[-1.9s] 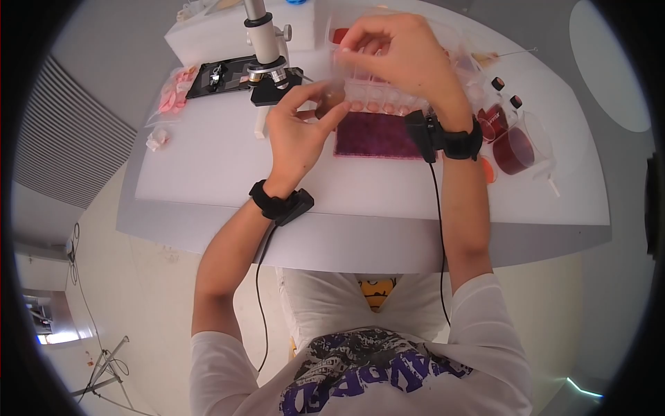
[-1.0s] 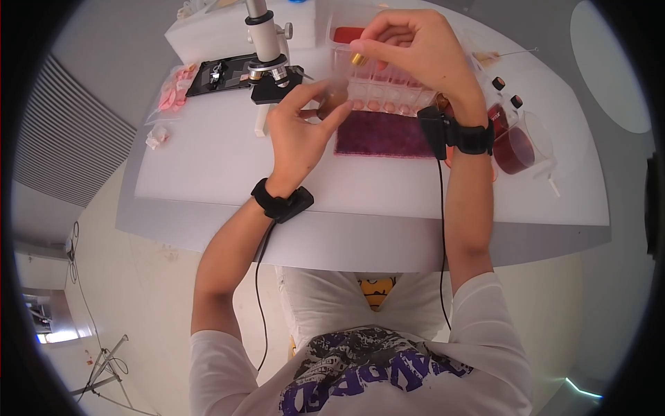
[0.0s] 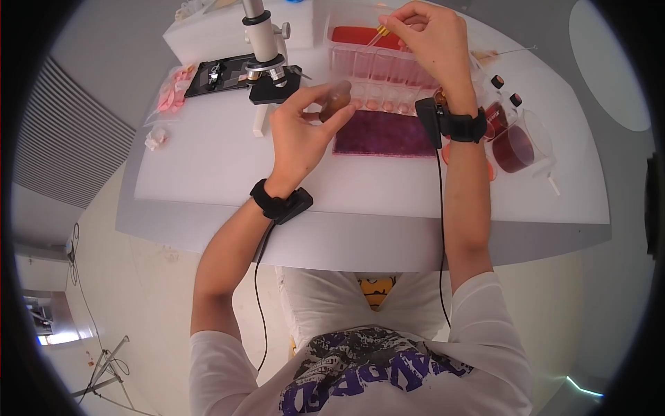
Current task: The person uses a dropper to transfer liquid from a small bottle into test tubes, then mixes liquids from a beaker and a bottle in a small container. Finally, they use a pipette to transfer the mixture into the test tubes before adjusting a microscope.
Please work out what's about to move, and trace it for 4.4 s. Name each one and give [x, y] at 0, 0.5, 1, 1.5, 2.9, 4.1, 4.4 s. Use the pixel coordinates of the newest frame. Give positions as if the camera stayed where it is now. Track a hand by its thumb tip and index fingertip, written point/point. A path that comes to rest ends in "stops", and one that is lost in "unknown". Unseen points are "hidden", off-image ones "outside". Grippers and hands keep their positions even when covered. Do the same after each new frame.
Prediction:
small amber glass bottle: [335, 102] [335, 102] [334, 102] [330, 100] [352, 116] stops
glass dropper with gold collar and white bulb: [380, 34] [377, 36] [375, 37] [355, 49] [372, 111] [401, 31] [386, 20]
left hand: [352, 108]/[335, 88] [353, 108]/[338, 88] [352, 109]/[336, 88] [347, 105]/[330, 83] [357, 127]/[357, 100] [362, 132]/[357, 114] [364, 131]/[359, 114]
right hand: [391, 18]/[398, 21] [385, 20]/[393, 23] [381, 23]/[388, 23] [363, 26]/[372, 33] [382, 110]/[381, 104] [410, 16]/[410, 21] [397, 4]/[401, 7]

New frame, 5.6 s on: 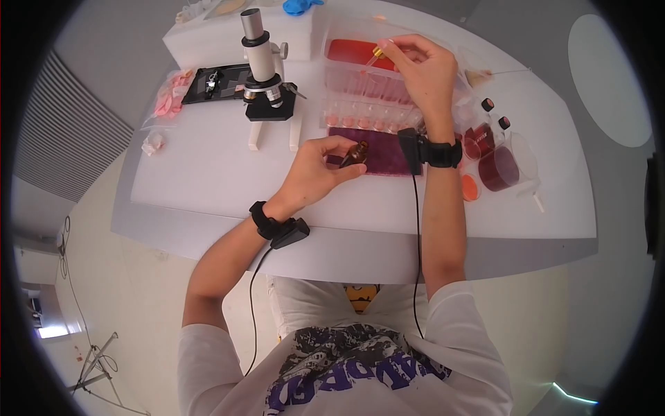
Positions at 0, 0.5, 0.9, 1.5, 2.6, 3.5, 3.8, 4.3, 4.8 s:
small amber glass bottle: [354, 155] [354, 156] [355, 156] [355, 156] [356, 156] [336, 133] [326, 124] [315, 117] [314, 116]
glass dropper with gold collar and white bulb: [376, 56] [375, 57] [377, 57] [374, 57] [374, 58] [372, 62] [350, 81] [334, 108] [335, 110]
left hand: [362, 169]/[361, 157] [362, 170]/[360, 158] [362, 170]/[360, 159] [362, 170]/[361, 158] [361, 169]/[360, 158] [346, 143]/[339, 125] [341, 133]/[329, 112] [325, 124]/[313, 99] [320, 122]/[314, 97]
right hand: [383, 42]/[390, 45] [383, 43]/[388, 45] [383, 43]/[388, 44] [380, 45]/[385, 45] [380, 47]/[384, 47] [380, 46]/[382, 45] [351, 67]/[360, 66] [341, 105]/[346, 102] [346, 106]/[347, 100]

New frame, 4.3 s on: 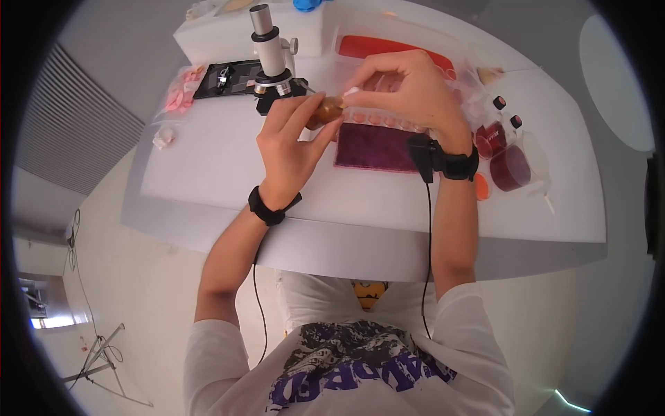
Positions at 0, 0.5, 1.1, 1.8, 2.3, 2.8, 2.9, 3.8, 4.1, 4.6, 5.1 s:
small amber glass bottle: [324, 111] [323, 110] [345, 125] [356, 135] [354, 134] [354, 133] [353, 133] [349, 129] [340, 122] [331, 117] [332, 118]
glass dropper with gold collar and white bulb: [343, 102] [344, 104] [398, 65] [404, 61] [404, 59] [403, 62] [402, 62] [393, 62] [366, 85] [350, 113] [352, 113]
left hand: [335, 119]/[322, 93] [330, 116]/[323, 92] [355, 134]/[345, 113] [361, 144]/[358, 128] [359, 143]/[355, 125] [359, 142]/[352, 123] [359, 142]/[352, 123] [358, 139]/[350, 118] [352, 131]/[340, 107] [341, 127]/[331, 100] [340, 126]/[332, 100]
right hand: [350, 99]/[356, 97] [355, 100]/[356, 94] [408, 54]/[406, 54] [411, 49]/[415, 52] [412, 48]/[416, 50] [409, 52]/[413, 55] [407, 54]/[411, 56] [403, 47]/[407, 49] [372, 72]/[378, 70] [360, 111]/[366, 106] [362, 112]/[366, 107]

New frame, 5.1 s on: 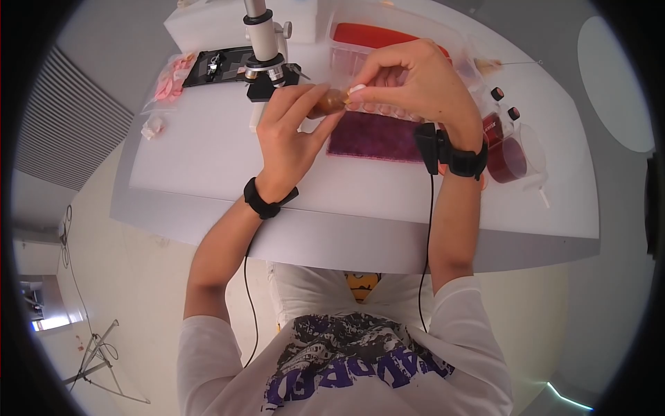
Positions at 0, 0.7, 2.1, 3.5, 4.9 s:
small amber glass bottle: [326, 103] [325, 99] [340, 114] [330, 107] [335, 110]
glass dropper with gold collar and white bulb: [348, 98] [346, 96] [403, 48] [355, 90] [399, 59]
left hand: [335, 112]/[327, 85] [328, 108]/[325, 80] [352, 124]/[343, 101] [342, 116]/[331, 89] [345, 119]/[336, 95]
right hand: [359, 96]/[363, 92] [358, 94]/[362, 89] [412, 37]/[418, 39] [362, 79]/[373, 76] [410, 52]/[415, 51]

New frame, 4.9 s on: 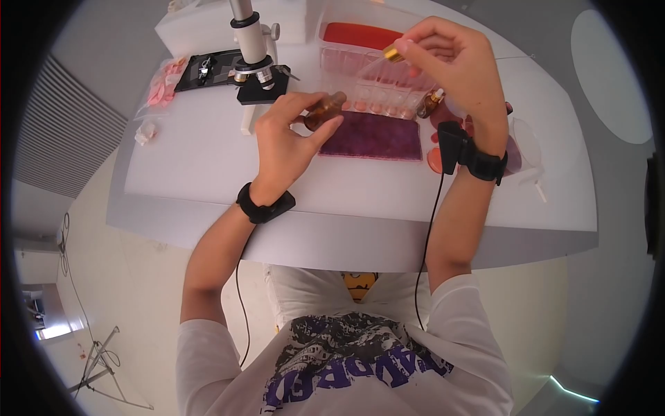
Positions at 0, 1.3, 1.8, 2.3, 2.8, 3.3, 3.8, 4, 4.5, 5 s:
glass dropper with gold collar and white bulb: [387, 56] [391, 43] [352, 82] [340, 103] [347, 95] [385, 54] [397, 44] [395, 44] [393, 45] [388, 49]
right hand: [397, 49]/[403, 47] [405, 32]/[413, 39] [355, 72]/[367, 68] [349, 98]/[358, 94] [353, 90]/[363, 86] [396, 43]/[400, 45] [404, 34]/[412, 36] [402, 35]/[409, 36] [400, 37]/[406, 38] [391, 41]/[398, 41]

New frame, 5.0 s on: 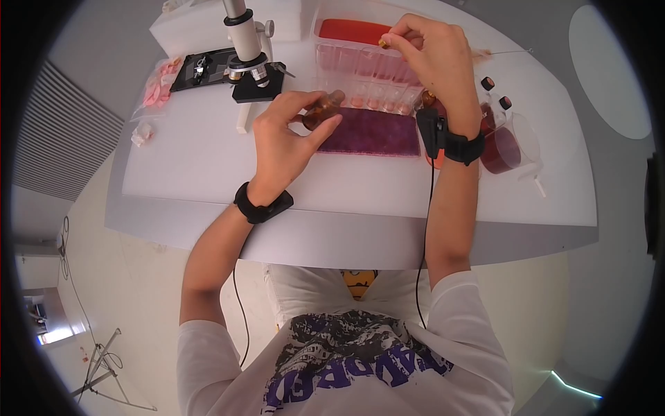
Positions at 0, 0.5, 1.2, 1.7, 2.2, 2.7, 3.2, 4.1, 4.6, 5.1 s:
small amber glass bottle: [323, 110] [323, 111] [319, 107] [311, 98] [309, 98] [309, 100] [321, 108] [334, 116] stops
glass dropper with gold collar and white bulb: [383, 44] [382, 46] [364, 61] [339, 88] [330, 97] [332, 95] [354, 58] [422, 29] stops
left hand: [334, 118]/[323, 95] [334, 119]/[323, 95] [331, 114]/[319, 91] [320, 108]/[309, 83] [313, 106]/[309, 81] [317, 106]/[308, 82] [334, 117]/[323, 94] [345, 128]/[337, 105] stops
right hand: [387, 36]/[394, 36] [384, 38]/[392, 36] [379, 43]/[388, 48] [351, 82]/[360, 73] [343, 97]/[347, 87] [343, 93]/[345, 82] [365, 42]/[368, 39] [433, 18]/[440, 21] stops

